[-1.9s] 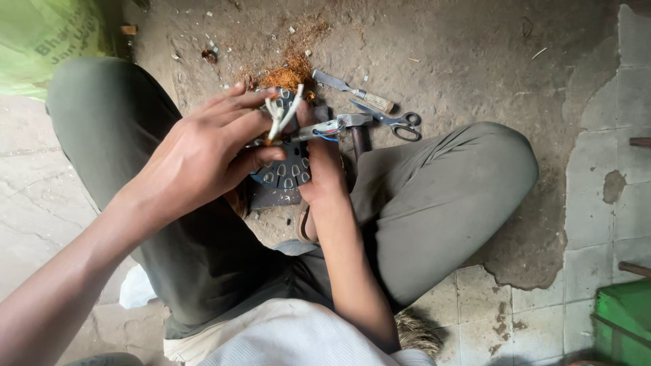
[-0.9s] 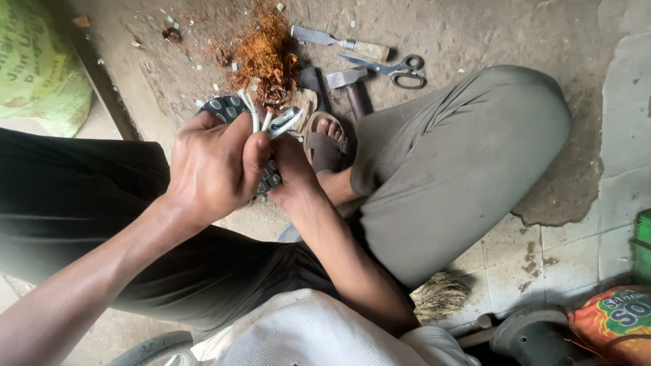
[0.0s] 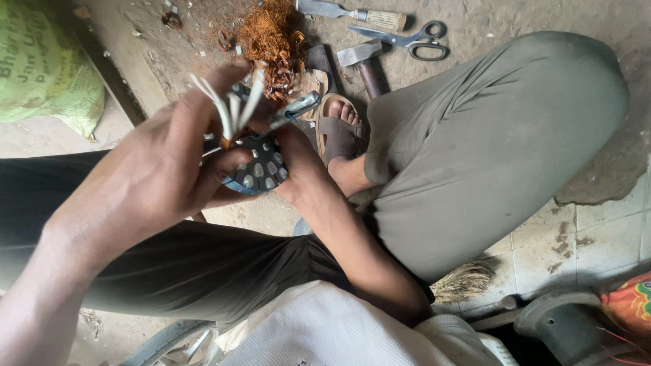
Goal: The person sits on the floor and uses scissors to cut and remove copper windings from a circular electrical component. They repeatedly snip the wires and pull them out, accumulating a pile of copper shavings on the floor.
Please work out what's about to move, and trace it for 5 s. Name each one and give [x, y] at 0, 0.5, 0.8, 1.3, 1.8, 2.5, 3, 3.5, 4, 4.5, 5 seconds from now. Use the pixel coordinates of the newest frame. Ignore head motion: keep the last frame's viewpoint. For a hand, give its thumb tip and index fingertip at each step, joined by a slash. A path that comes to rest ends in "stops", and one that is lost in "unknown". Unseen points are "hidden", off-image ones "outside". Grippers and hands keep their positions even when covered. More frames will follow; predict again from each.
round motor stator with shaft: [249, 158] [241, 138] [237, 134] [215, 122] [246, 126] [315, 88] [301, 76] [298, 65] [288, 100] [300, 120] [300, 120]
white-sleeved lead wire bundle: [230, 117] [276, 90] [270, 87] [323, 148] [111, 103] [265, 49] [265, 56] [267, 84] [173, 98] [235, 79] outside
left hand: [248, 160]/[237, 73] [277, 141]/[252, 143] [267, 126]/[252, 144] [296, 183]/[272, 168] [90, 162]/[184, 175] [275, 75]/[264, 66] [279, 69]/[282, 68] [267, 123]/[261, 106] [189, 107]/[209, 116] [254, 95]/[273, 109] [646, 295]/outside
right hand: [261, 119]/[242, 120] [258, 127]/[252, 127] [258, 121]/[241, 111] [263, 116]/[245, 110] [269, 111]/[250, 115] [339, 76]/[337, 79] [320, 62]/[316, 60] [326, 57]/[315, 68] [294, 77]/[312, 77] [351, 76]/[296, 59] outside

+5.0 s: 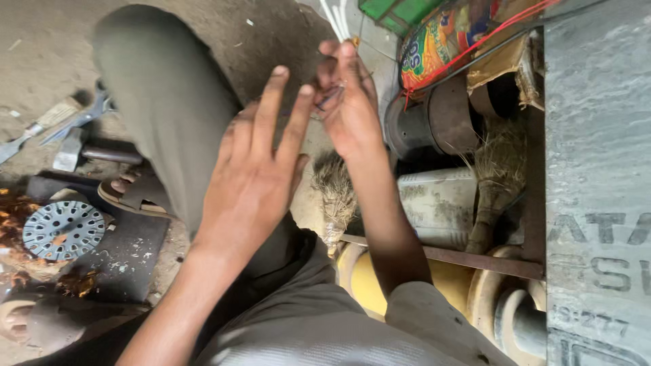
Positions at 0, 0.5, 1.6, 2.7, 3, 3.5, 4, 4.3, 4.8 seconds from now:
round motor stator with shaft: [63, 231] hidden [82, 239] [108, 195] [93, 210] [125, 192] [141, 149] stops
left hand: [296, 152]/[299, 89] [243, 165]/[248, 143] [94, 247]/[72, 253] [61, 230]/[46, 225] [68, 220]/[107, 222] [37, 268]/[52, 268] [102, 247]/[105, 247] [62, 232]/[72, 234] [136, 242]/[135, 244]
right hand: [354, 56]/[328, 56] [561, 180]/[556, 180] [393, 174]/[403, 171] [79, 197]/[85, 194] [65, 206]/[81, 209] [100, 195]/[106, 199] [126, 221]/[130, 215] [128, 222]/[129, 210] [107, 205]/[85, 192]

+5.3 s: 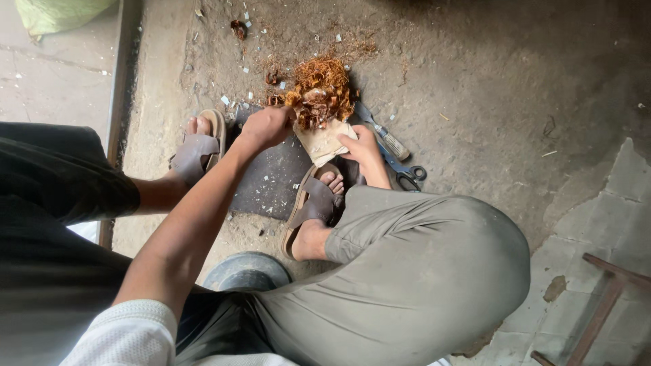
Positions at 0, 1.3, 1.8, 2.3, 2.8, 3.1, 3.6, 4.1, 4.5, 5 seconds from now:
pile of copper wire scraps: [320, 91] [320, 91] [320, 91] [306, 95] [303, 110] [303, 110] [298, 114] [301, 111] [284, 108] [285, 105]
cardboard piece with a hole: [325, 138] [376, 151] [349, 147] stops
left hand: [290, 121]/[289, 116] [240, 59]/[236, 44] [263, 71]/[260, 63] [311, 82]/[311, 82] [328, 44]/[307, 26] [321, 72]/[324, 70] [310, 86]/[316, 75] [274, 81]/[267, 68] [242, 50]/[224, 39] [260, 62]/[246, 42]
right hand: [341, 137]/[344, 132] [393, 176]/[395, 164] [404, 147]/[413, 143] [324, 91]/[329, 75] [316, 80]/[323, 70] [339, 65]/[348, 55] [371, 82]/[387, 71] [351, 75]/[361, 63] [298, 73]/[306, 65] [300, 93]/[299, 86]

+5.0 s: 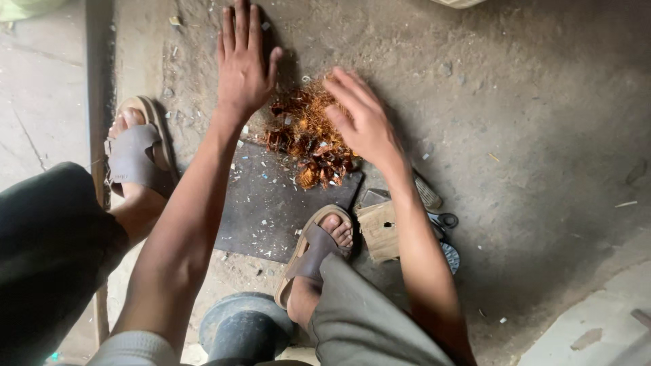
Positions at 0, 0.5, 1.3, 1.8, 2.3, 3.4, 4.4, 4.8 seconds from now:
pile of copper wire scraps: [313, 132] [342, 119] [342, 119] [332, 110] [341, 121] [335, 121] [349, 141] [341, 138]
wooden-handled chisel: [423, 189] [406, 166] [456, 192] stops
left hand: [279, 44]/[257, 6] [300, 146]/[294, 151] [294, 137]/[268, 123] [322, 114]/[301, 95] [308, 97]/[290, 58] [289, 125]/[280, 96] [311, 136]/[322, 121] [296, 126]/[312, 93]
right hand: [336, 107]/[335, 88] [392, 163]/[399, 143] [425, 166]/[450, 149] [322, 109]/[340, 71] [314, 166]/[370, 116] [310, 155]/[350, 98] [308, 131]/[319, 108] [324, 138]/[353, 85]

